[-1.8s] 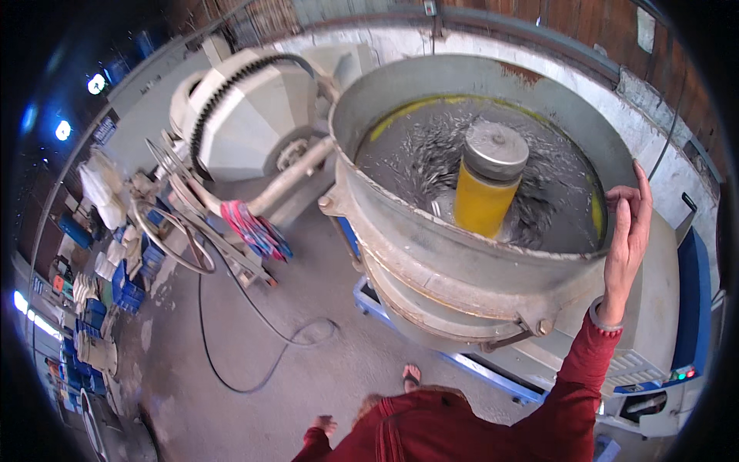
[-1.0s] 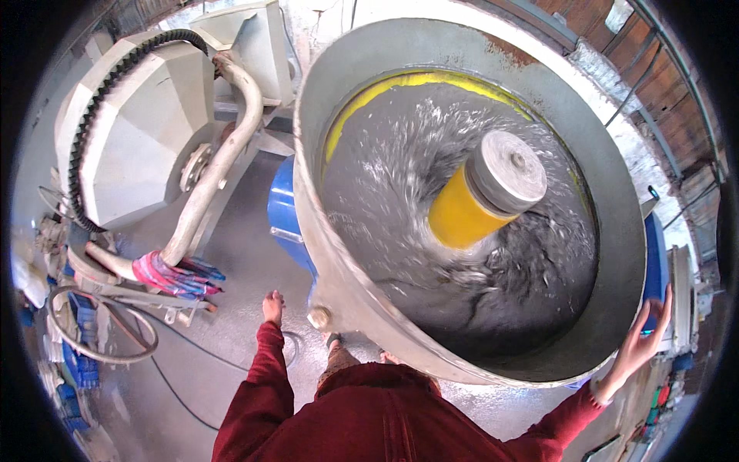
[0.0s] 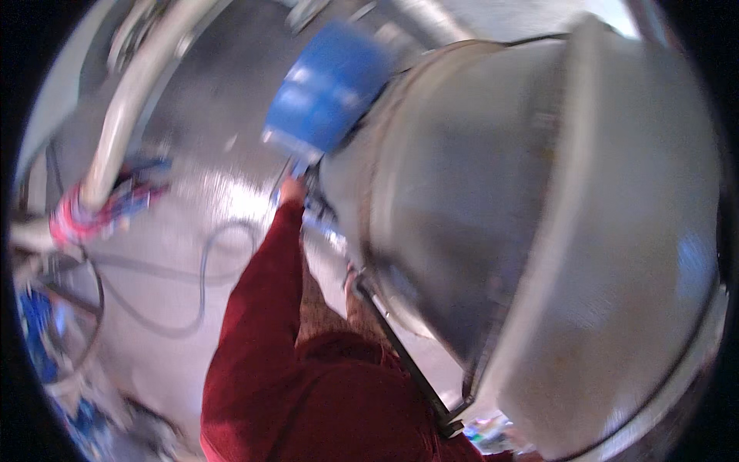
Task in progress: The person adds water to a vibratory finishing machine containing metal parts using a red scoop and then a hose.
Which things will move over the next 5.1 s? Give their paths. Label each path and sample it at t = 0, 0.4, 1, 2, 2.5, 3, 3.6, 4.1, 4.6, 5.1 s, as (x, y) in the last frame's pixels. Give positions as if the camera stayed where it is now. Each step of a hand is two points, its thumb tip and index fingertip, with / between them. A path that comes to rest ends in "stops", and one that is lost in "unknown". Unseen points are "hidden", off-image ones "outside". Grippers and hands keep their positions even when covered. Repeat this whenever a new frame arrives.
grey hose with blue tap: (199, 283) (199, 283) (199, 283) (199, 283) (70, 235) (102, 224) (85, 251) (89, 292) (113, 374) outside
left hand: (303, 185)/(299, 174) (304, 200)/(303, 209) (264, 238)/(266, 251) (242, 348)/(243, 347) (63, 315)/(61, 304) (40, 240)/(42, 231) unknown
right hand: (592, 428)/(614, 422) (610, 406)/(632, 398) (602, 403)/(622, 391) unknown

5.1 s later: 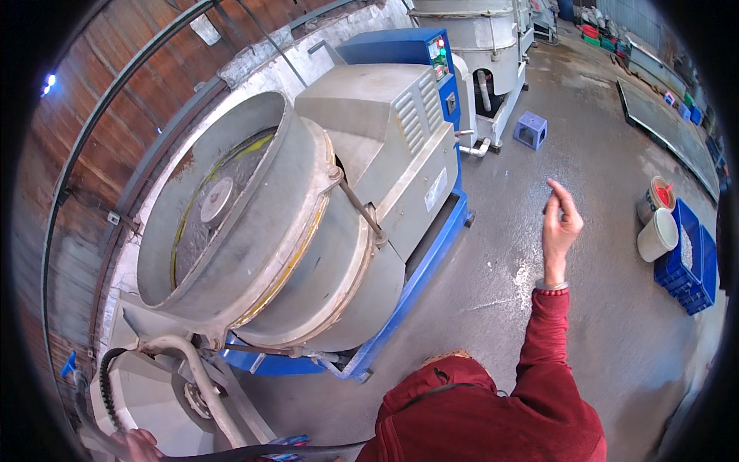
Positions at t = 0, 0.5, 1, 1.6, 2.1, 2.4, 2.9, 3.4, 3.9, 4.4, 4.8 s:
grey hose with blue tap: (196, 456) outside outside (153, 448) (184, 325) (217, 301) (220, 316) (229, 318) (228, 310) (223, 311) (223, 306)
right hand: (552, 196)/(550, 182) (511, 189)/(504, 181) (449, 196)/(440, 186) (432, 122)/(425, 114) (362, 109)/(355, 103) (274, 81)/(266, 71) (245, 117)/(232, 109) (250, 133)/(237, 122) (254, 132)/(241, 124) (252, 135)/(239, 129) (252, 137)/(240, 131)

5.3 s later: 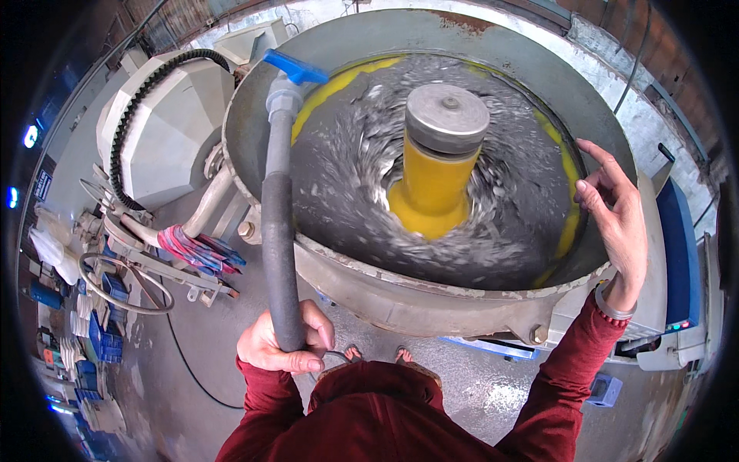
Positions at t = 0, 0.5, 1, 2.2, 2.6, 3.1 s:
left hand: (314, 365)/(318, 337) (313, 361)/(314, 319) (313, 362)/(309, 309) (321, 362)/(320, 336) stops

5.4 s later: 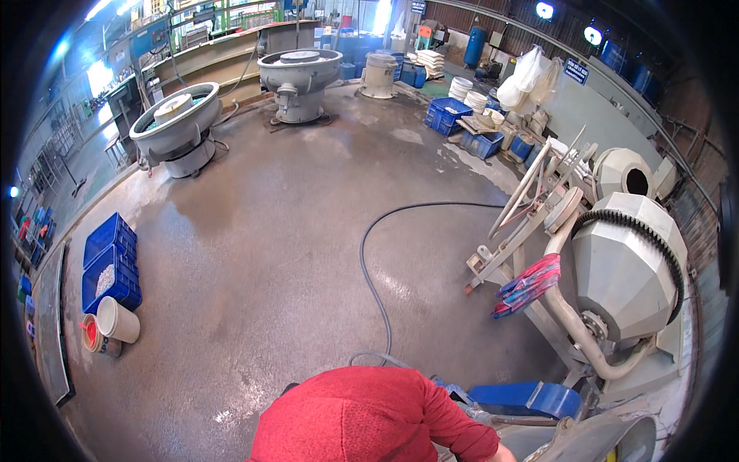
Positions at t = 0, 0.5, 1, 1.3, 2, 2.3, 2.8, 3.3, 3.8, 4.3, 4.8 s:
grey hose with blue tap: (445, 390) outside outside outside outside outside (562, 454) (558, 461) stops

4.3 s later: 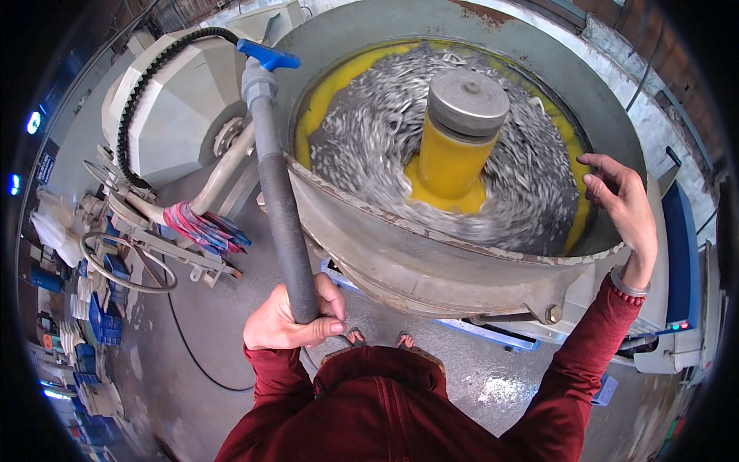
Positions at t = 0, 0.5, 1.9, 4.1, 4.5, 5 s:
grey hose with blue tap: (288, 237) (289, 235) (372, 360) (198, 153) (183, 129) (193, 102)
left hand: (342, 330)/(332, 314) (343, 329)/(335, 313) (313, 460)/(334, 451) (57, 301)/(76, 365) (47, 293)/(63, 325) outside
right hand: (587, 178)/(582, 164) (587, 178)/(582, 164) (422, 144)/(382, 89) (447, 125)/(369, 89) (429, 119)/(358, 72) (436, 66)/outside

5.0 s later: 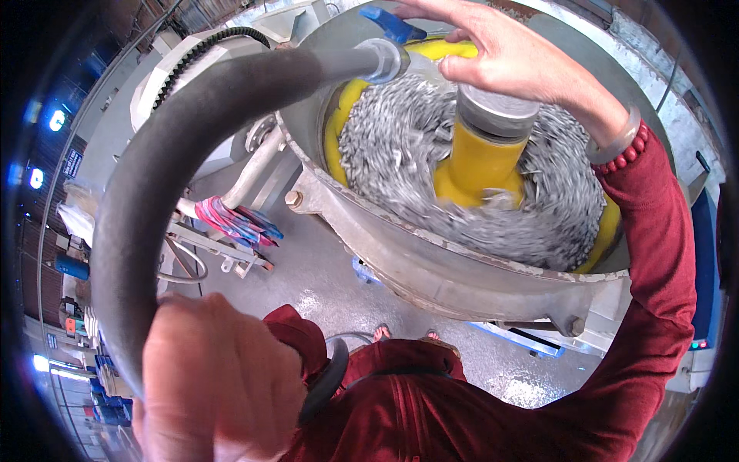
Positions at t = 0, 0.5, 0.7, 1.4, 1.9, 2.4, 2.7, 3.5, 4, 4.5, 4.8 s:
grey hose with blue tap: (179, 133) (628, 47) (710, 198) hidden hidden hidden outside hidden hidden (140, 156) (295, 226)
left hand: outside outside/(625, 292) (544, 461)/(676, 318) unknown
right hand: (453, 63)/outside (531, 18)/outside (589, 51)/(572, 24) (616, 218)/(603, 189) (289, 66)/(289, 63) outside outside (662, 197)/(661, 181) (344, 82)/(338, 69) (391, 38)/(384, 19) (362, 39)/(394, 65)

